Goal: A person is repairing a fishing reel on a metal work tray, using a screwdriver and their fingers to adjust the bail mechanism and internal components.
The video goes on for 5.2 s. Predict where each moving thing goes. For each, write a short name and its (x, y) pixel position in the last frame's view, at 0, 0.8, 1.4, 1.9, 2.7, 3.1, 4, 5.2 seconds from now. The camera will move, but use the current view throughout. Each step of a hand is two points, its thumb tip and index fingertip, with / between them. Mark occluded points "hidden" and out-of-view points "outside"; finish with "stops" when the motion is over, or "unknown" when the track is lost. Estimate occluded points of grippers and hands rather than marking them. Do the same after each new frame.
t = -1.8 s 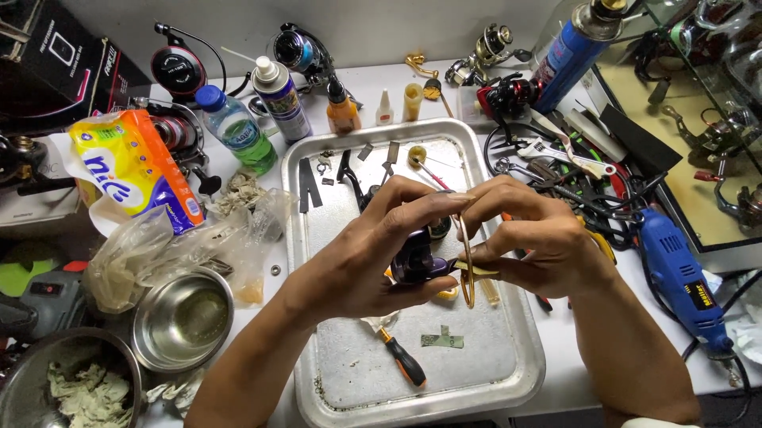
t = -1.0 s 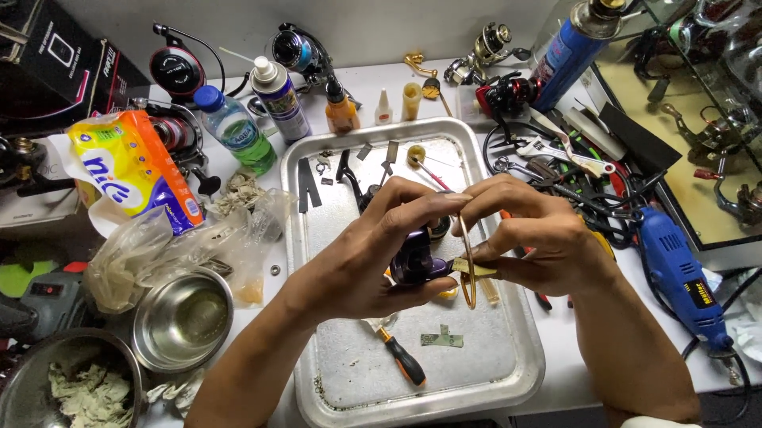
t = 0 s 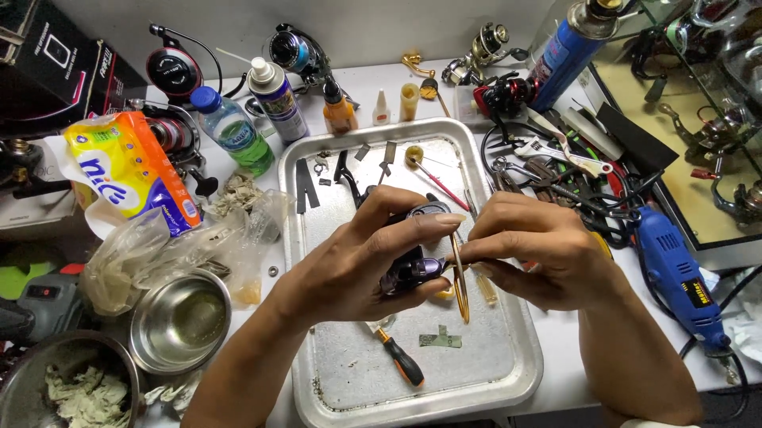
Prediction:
dark purple reel rotor with gold bail wire: (411, 264) (407, 261) (406, 255) (406, 254) (405, 241) (403, 233) (408, 246) (432, 265)
small folded piece of sandpaper: (457, 262) (456, 267) (459, 255) (459, 254) (461, 245) (454, 238) (493, 218) hidden
left hand: (443, 287)/(445, 222) (443, 288)/(435, 215) (444, 274)/(424, 210) (446, 274)/(426, 205) (447, 264)/(420, 174) (447, 258)/(417, 160) (442, 260)/(415, 196) (470, 302)/(476, 305)
right hand: (478, 262)/(455, 254) (461, 280)/(453, 259) (464, 260)/(464, 249) (473, 263)/(463, 248) (461, 249)/(462, 238) (462, 246)/(464, 232) (500, 216)/(502, 204) (464, 226)/(459, 230)

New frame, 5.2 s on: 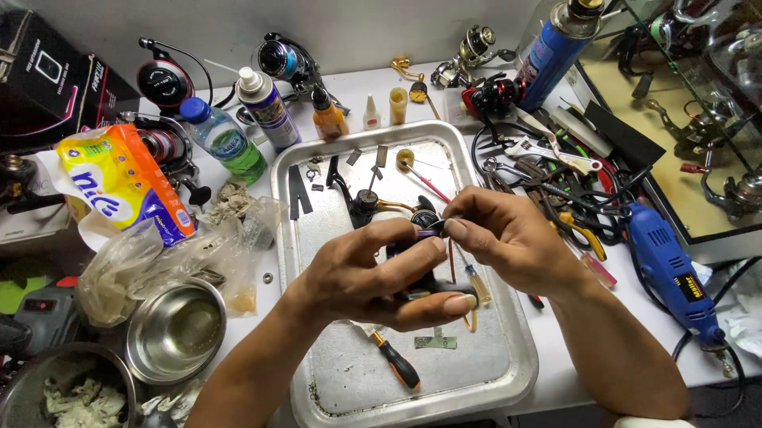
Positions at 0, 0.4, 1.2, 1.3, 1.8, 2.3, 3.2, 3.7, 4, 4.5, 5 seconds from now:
dark purple reel rotor with gold bail wire: (419, 267) (423, 261) (421, 260) (422, 261) (415, 253) (420, 256) (412, 250) (414, 250) (416, 255) stops
small folded piece of sandpaper: hidden hidden (457, 220) (458, 219) (463, 218) (468, 216) (470, 214) (459, 220) (455, 228) (473, 225) (459, 232)
left hand: (458, 303)/(460, 305) (435, 306)/(451, 199) (440, 314)/(453, 204) (440, 316)/(456, 207) (434, 314)/(442, 185) (438, 326)/(448, 198) (431, 318)/(445, 191) (432, 305)/(447, 198) (437, 313)/(449, 207) (435, 310)/(450, 211) (430, 304)/(449, 216)
right hand: (450, 228)/(446, 232) (451, 229)/(448, 229) (466, 226)/(451, 229) (462, 231)/(454, 235) (493, 201)/(458, 179) (481, 219)/(482, 205) (482, 223)/(486, 211) (472, 227)/(465, 217) (476, 230)/(464, 225) (504, 222)/(484, 222) (475, 231)/(469, 221)

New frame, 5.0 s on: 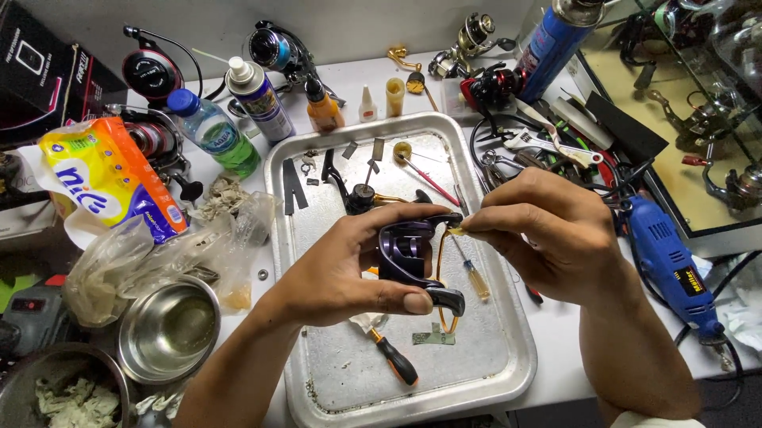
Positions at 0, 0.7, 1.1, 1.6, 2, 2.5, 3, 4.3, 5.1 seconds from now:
small folded piece of sandpaper: (457, 231) (452, 235) (453, 238) (454, 239) (447, 245) (458, 238) (455, 238) (462, 237) (453, 241)
left hand: (428, 307)/(447, 214) (431, 306)/(448, 218) (434, 309)/(452, 219) (434, 308)/(455, 220) (436, 309)/(452, 220) (431, 310)/(453, 221) (436, 315)/(453, 219) stops
right hand: (474, 230)/(467, 220) (475, 233)/(461, 223) (476, 239)/(462, 226) (477, 237)/(463, 227) (465, 245)/(452, 234) (479, 237)/(466, 226) (474, 237)/(464, 226) (483, 236)/(472, 227) (473, 241)/(460, 233)

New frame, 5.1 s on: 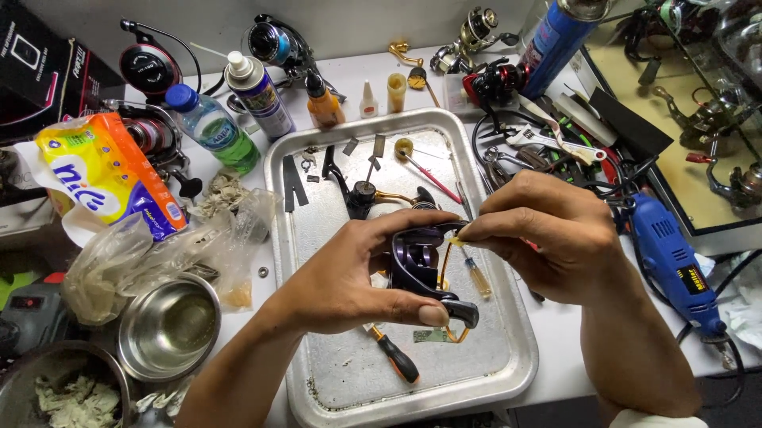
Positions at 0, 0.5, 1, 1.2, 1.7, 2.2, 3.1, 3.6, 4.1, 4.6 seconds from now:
dark purple reel rotor with gold bail wire: (419, 264) (419, 262) (420, 263) (425, 250) (427, 231) (418, 235) (409, 233) (400, 225) (402, 233) (418, 239)
small folded piece of sandpaper: (457, 240) (457, 240) (512, 194) (502, 205) (504, 184) (455, 215) (446, 216) (442, 203) (434, 223) (447, 207)
left hand: (440, 319)/(456, 223) (438, 317)/(458, 221) (439, 326)/(457, 203) (443, 319)/(454, 186) (437, 243)/(446, 189) (422, 221)/(440, 182) (444, 234)/(435, 198) (434, 225)/(419, 179) (435, 229)/(425, 197) (412, 204)/(430, 157)
right hand: (478, 239)/(464, 232) (478, 238)/(466, 230) (526, 196)/(530, 188) (511, 199)/(517, 184) (504, 201)/(527, 163) (464, 212)/(457, 201) (452, 216)/(454, 214) (465, 201)/(467, 198) (444, 229)/(444, 221) (459, 212)/(455, 201)

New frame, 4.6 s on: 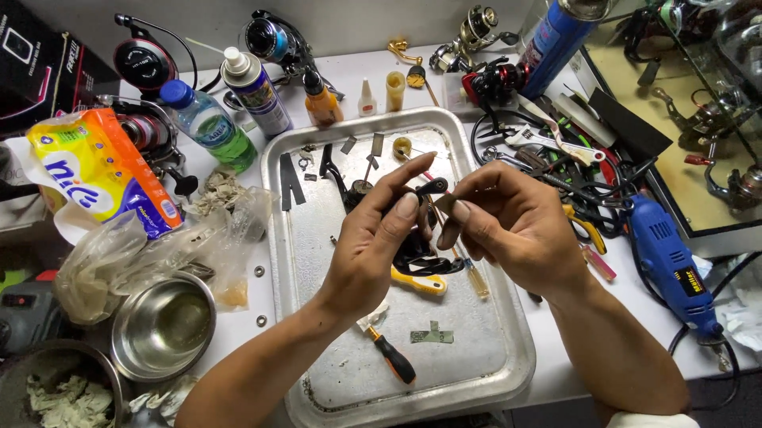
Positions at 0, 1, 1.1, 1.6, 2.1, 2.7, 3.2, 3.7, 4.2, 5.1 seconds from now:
dark purple reel rotor with gold bail wire: (417, 238) (425, 247) (424, 247) (425, 250) (426, 253) (426, 255) stops
left hand: (412, 203)/(429, 156) (420, 204)/(438, 187) (420, 207)/(438, 188) (421, 209)/(436, 192) (423, 208)/(438, 192) (421, 210)/(438, 194) (423, 212)/(441, 197) (435, 214)/(454, 201) (429, 212)/(449, 201) (424, 209)/(444, 202)
right hand: (459, 211)/(454, 200) (445, 201)/(432, 208) (442, 206)/(430, 211) (439, 206)/(433, 213) (446, 199)/(440, 211) (447, 201)/(443, 212) (445, 205)/(442, 218) (446, 206)/(444, 221) (444, 204)/(442, 220) (450, 211)/(449, 222)

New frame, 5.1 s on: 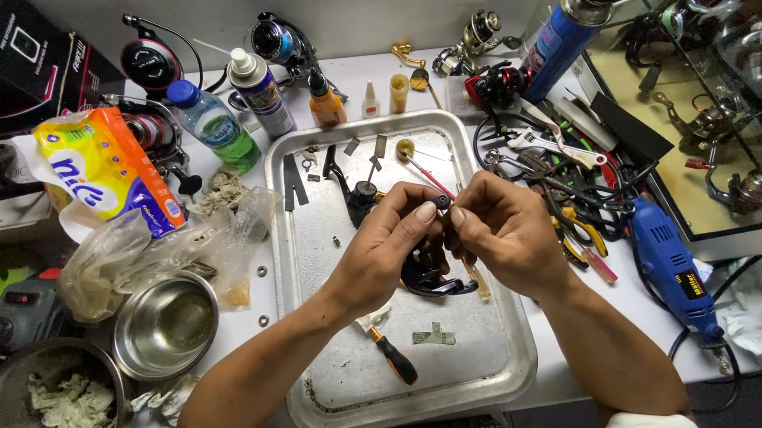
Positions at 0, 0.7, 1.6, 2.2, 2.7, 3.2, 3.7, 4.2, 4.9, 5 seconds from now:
dark purple reel rotor with gold bail wire: (427, 259) (430, 260) (428, 263) (418, 268) stops
small folded piece of sandpaper: (449, 219) (452, 221) (452, 217) (464, 217) (458, 227) (468, 217) (459, 227) (471, 223) (458, 228) (460, 226)
right hand: (454, 212)/(453, 223) (454, 207)/(454, 219) (451, 212)/(450, 224) (470, 207)/(470, 224) (462, 219)/(461, 235) (473, 206)/(474, 222) (465, 219)/(466, 237) (476, 212)/(479, 232) (464, 219)/(467, 239) (466, 220)/(470, 238)

